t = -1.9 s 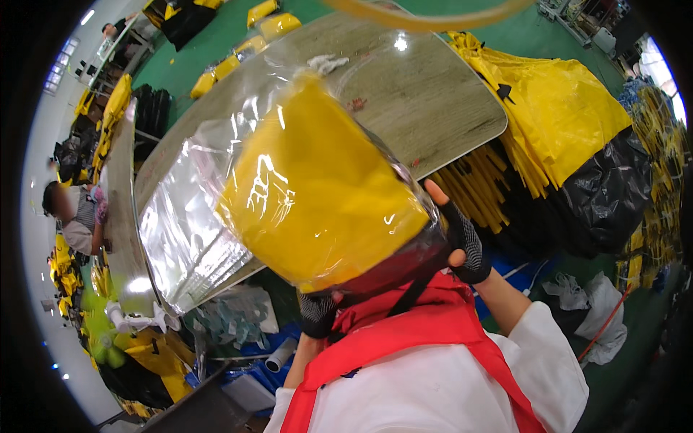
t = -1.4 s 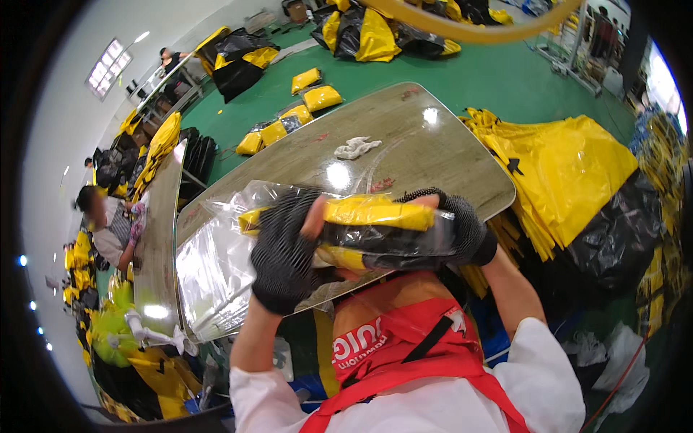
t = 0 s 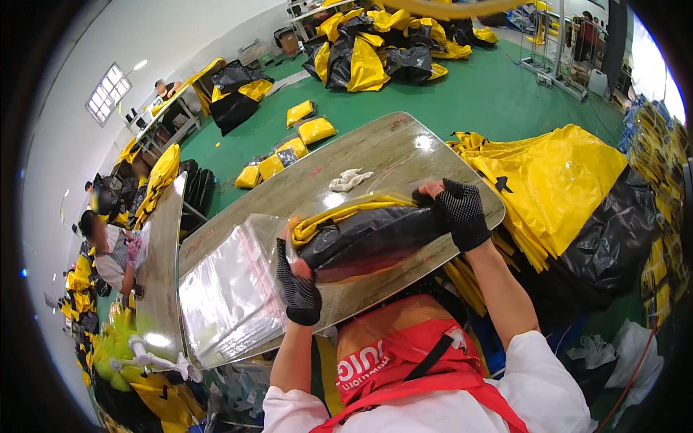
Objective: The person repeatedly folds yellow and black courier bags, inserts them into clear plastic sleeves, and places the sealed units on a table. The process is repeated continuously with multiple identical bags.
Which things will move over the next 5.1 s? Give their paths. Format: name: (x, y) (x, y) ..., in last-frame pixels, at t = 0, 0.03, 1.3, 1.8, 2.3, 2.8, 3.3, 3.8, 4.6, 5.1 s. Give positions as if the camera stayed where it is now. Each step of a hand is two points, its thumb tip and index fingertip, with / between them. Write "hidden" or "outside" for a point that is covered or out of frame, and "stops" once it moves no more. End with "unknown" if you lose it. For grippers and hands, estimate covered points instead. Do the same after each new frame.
yellow and black courier bag: (368, 236) (365, 234) (331, 255) (371, 302) (351, 298) (359, 291) (353, 283) (379, 300) (300, 139) hidden
clear plastic sleeve: (368, 236) (365, 234) (320, 237) (364, 284) (342, 280) (355, 274) (353, 280) (378, 296) (300, 139) hidden
yellow and black courier bag: (563, 200) (563, 200) (563, 200) (563, 200) (563, 200) (563, 200) (563, 200) (563, 200) (456, 219) (358, 248)
thin clear adhesive backing strip: hidden hidden hidden hidden (300, 246) (343, 224) (386, 201) (386, 201) hidden hidden
left hand: (303, 254)/(289, 220) (290, 250)/(286, 222) (162, 265)/(203, 248) (281, 252)/(299, 249) (292, 247)/(301, 244) (286, 249)/(295, 248) (301, 310)/(312, 301) (336, 311)/(311, 294) (367, 174)/(371, 178) (235, 271)/(233, 270)
right hand: (427, 186)/(420, 192) (424, 183)/(417, 189) (423, 115)/(412, 120) (373, 202)/(376, 197) (299, 242)/(299, 239) (419, 112)/(421, 111) (423, 253)/(412, 250) (426, 238)/(426, 222) (380, 379)/(363, 372) (473, 202)/(472, 193)

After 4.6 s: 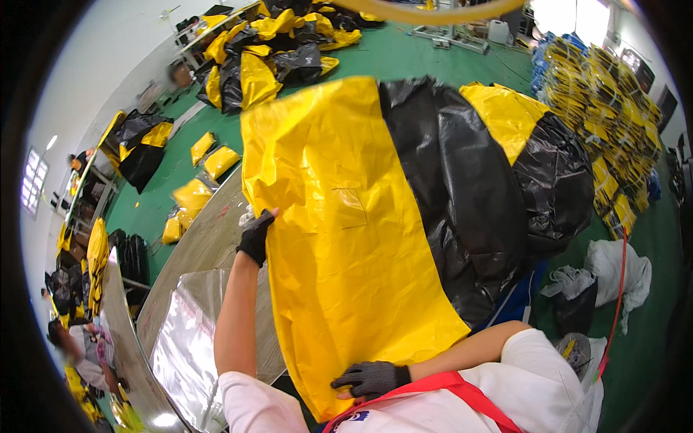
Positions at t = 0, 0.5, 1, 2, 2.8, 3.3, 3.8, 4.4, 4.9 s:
yellow and black courier bag: (374, 222) (288, 282) (301, 277) (286, 252) (264, 265) (280, 276) (288, 268) (312, 271) (296, 279)
left hand: (268, 208)/(274, 208) (190, 341)/(188, 339) (213, 338)/(193, 335) (128, 218)/(133, 213) (115, 250)/(110, 241) (183, 310)/(163, 299) (189, 326)/(190, 309) (203, 337)/(188, 330) (239, 377)/(232, 366)
right hand: (361, 399)/(341, 399) (387, 196)/(384, 187) (429, 154)/(432, 138) (403, 167)/(398, 143) (326, 153)/(315, 112) (307, 132)/(309, 128) (322, 126)/(322, 123) (306, 126)/(311, 118) (314, 131)/(316, 122)

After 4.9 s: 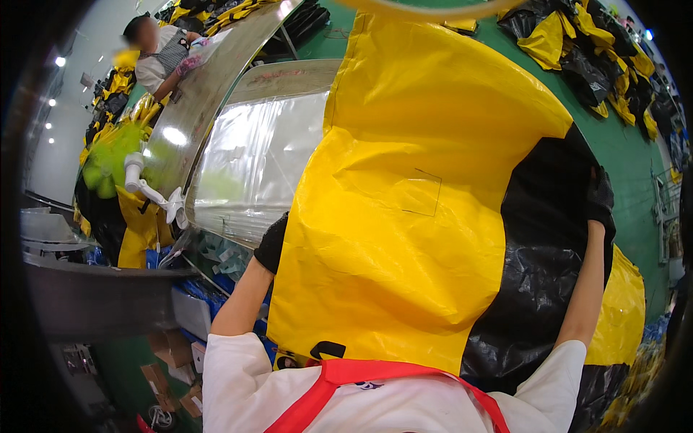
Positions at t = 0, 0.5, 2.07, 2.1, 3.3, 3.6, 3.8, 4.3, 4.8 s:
yellow and black courier bag: (439, 211) (449, 201) (479, 250) (468, 252) (457, 272) (462, 283) (467, 297) (461, 276) (477, 269)
left hand: (305, 229)/(309, 210) (323, 192)/(320, 172) (515, 289)/(532, 281) (513, 303)/(530, 296) (483, 250)/(496, 199) (395, 308)/(401, 269) (305, 320)/(295, 296) (293, 270)/(286, 234) (460, 327)/(493, 314)
right hand: (595, 171)/(599, 166) (593, 184)/(595, 178) (543, 308)/(541, 295) (528, 322)/(525, 310) (559, 253)/(564, 232) (568, 253)/(576, 232) (571, 286)/(589, 259) (496, 343)/(497, 337) (516, 279)/(521, 272)

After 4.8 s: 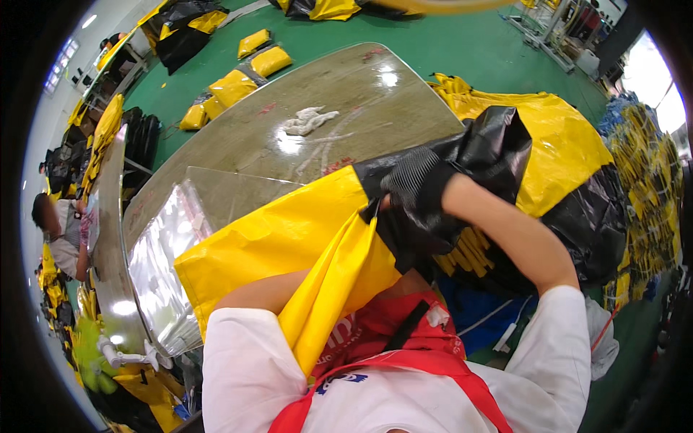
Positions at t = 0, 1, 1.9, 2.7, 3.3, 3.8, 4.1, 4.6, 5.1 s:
yellow and black courier bag: (352, 227) (339, 226) (351, 217) (300, 247) (287, 252) (294, 256) (350, 222) stops
left hand: (392, 278)/(409, 247) (222, 269)/(204, 246) (424, 204)/(419, 172) (203, 257)/(180, 244) (194, 309)/(193, 293) (218, 320)/(221, 285) (380, 194)/(354, 167) (392, 176)/(374, 151) (291, 217)/(276, 192)
right hand: (382, 208)/(389, 198) (376, 189)/(392, 173) (503, 151)/(506, 143) (345, 260)/(344, 221) (292, 243)/(291, 214) (299, 256)/(287, 239) (348, 249)/(339, 240) (417, 250)/(407, 239) (385, 205)/(382, 185)

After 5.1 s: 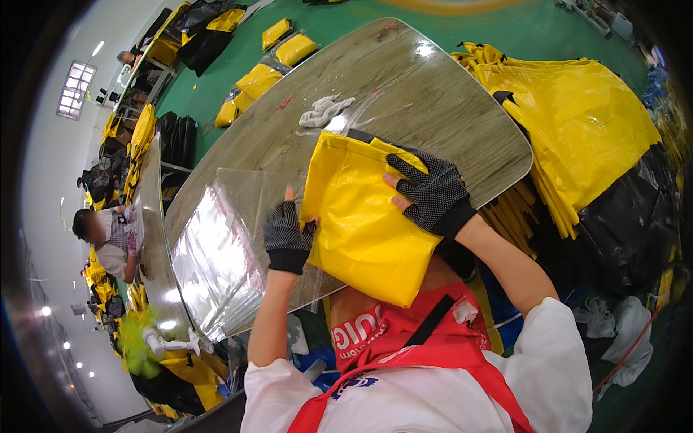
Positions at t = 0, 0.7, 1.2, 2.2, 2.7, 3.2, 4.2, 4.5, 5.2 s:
yellow and black courier bag: (370, 216) (421, 145) (419, 173) (378, 252) (340, 297) (349, 294) (341, 298) (338, 303) (338, 312)
clear plastic sleeve: (238, 238) (238, 238) (238, 238) (229, 252) (232, 231) (260, 210) (255, 224) (248, 232) (249, 253)
left hand: (310, 216)/(293, 193) (372, 217)/(358, 193) (322, 116)/(313, 114) (282, 247)/(287, 229) (299, 276)/(292, 252) (297, 276)/(302, 257) (288, 282)/(277, 262) (289, 294)/(270, 281) (297, 334)/(295, 298)
right hand: (400, 199)/(396, 178) (478, 186)/(476, 174) (475, 206)/(470, 185) (436, 250)/(428, 220) (340, 214)/(344, 210) (400, 225)/(399, 222) (382, 221)/(382, 215) (363, 235)/(356, 220) (373, 275)/(375, 251)

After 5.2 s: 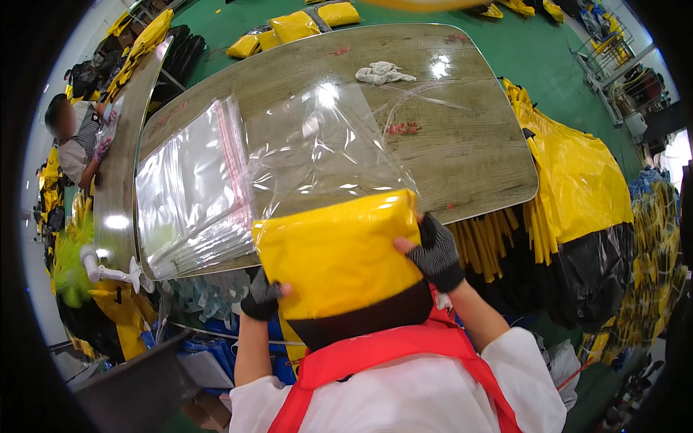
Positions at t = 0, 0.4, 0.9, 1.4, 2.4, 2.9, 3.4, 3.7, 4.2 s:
yellow and black courier bag: (344, 271) (367, 268) (369, 279) (374, 269) (373, 277) (378, 274) (385, 276) (378, 244) (393, 191)
clear plastic sleeve: (325, 162) (353, 163) (373, 175) (365, 180) (372, 225) (372, 240) (384, 268) (374, 237) (371, 181)
left hand: (289, 286)/(288, 246) (325, 268)/(319, 257) (331, 337)/(324, 298) (298, 238)/(302, 226) (309, 249)/(321, 236) (325, 244)/(334, 231) (337, 283)/(339, 270) (348, 320)/(347, 290) (378, 278)/(370, 255)
right hand: (398, 240)/(402, 218) (413, 265)/(420, 245) (417, 317)/(419, 274) (439, 230)/(428, 212) (426, 268)/(419, 256) (427, 282)/(419, 265) (427, 302)/(427, 279) (440, 293)/(458, 245) (452, 231)/(477, 162)

